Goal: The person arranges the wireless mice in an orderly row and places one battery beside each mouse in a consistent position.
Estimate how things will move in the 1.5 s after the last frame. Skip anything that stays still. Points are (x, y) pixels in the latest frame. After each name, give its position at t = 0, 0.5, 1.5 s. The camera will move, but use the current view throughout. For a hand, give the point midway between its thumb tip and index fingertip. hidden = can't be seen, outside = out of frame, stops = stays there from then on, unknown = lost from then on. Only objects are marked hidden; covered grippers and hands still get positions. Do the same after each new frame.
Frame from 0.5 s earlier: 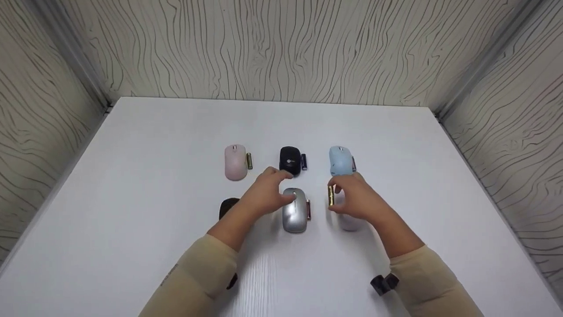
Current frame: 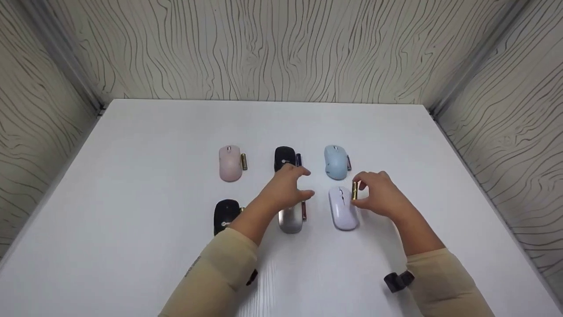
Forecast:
gold AA battery: (355, 190) (361, 199) (356, 205)
left hand: (319, 191) (329, 198) (320, 200)
right hand: (358, 201) (365, 209) (361, 213)

